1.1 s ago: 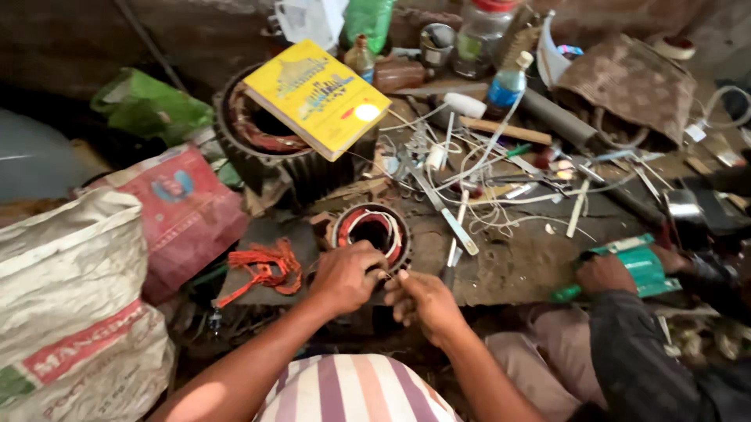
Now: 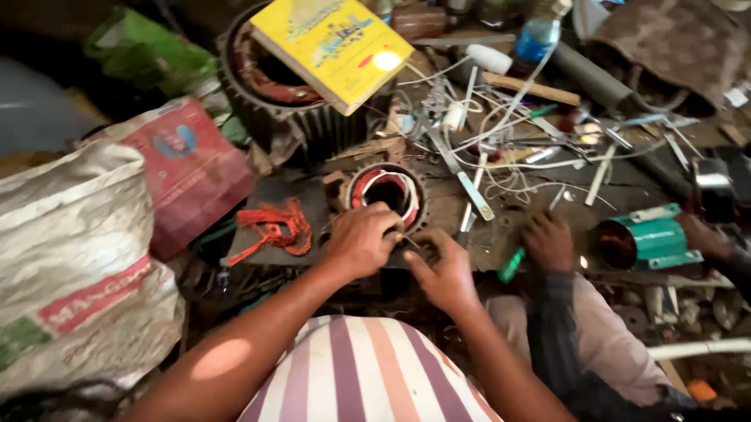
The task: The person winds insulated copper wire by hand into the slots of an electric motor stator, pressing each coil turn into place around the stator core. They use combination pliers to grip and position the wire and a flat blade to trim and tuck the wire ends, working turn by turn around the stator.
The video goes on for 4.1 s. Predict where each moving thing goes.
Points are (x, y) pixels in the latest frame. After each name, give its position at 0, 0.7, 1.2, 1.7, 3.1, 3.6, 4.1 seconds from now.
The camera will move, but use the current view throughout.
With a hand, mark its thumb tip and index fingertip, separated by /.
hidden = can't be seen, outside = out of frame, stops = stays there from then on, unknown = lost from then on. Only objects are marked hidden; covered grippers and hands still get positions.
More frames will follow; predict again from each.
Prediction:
right hand: (408, 255)/(414, 243) (400, 234)/(402, 231) unknown

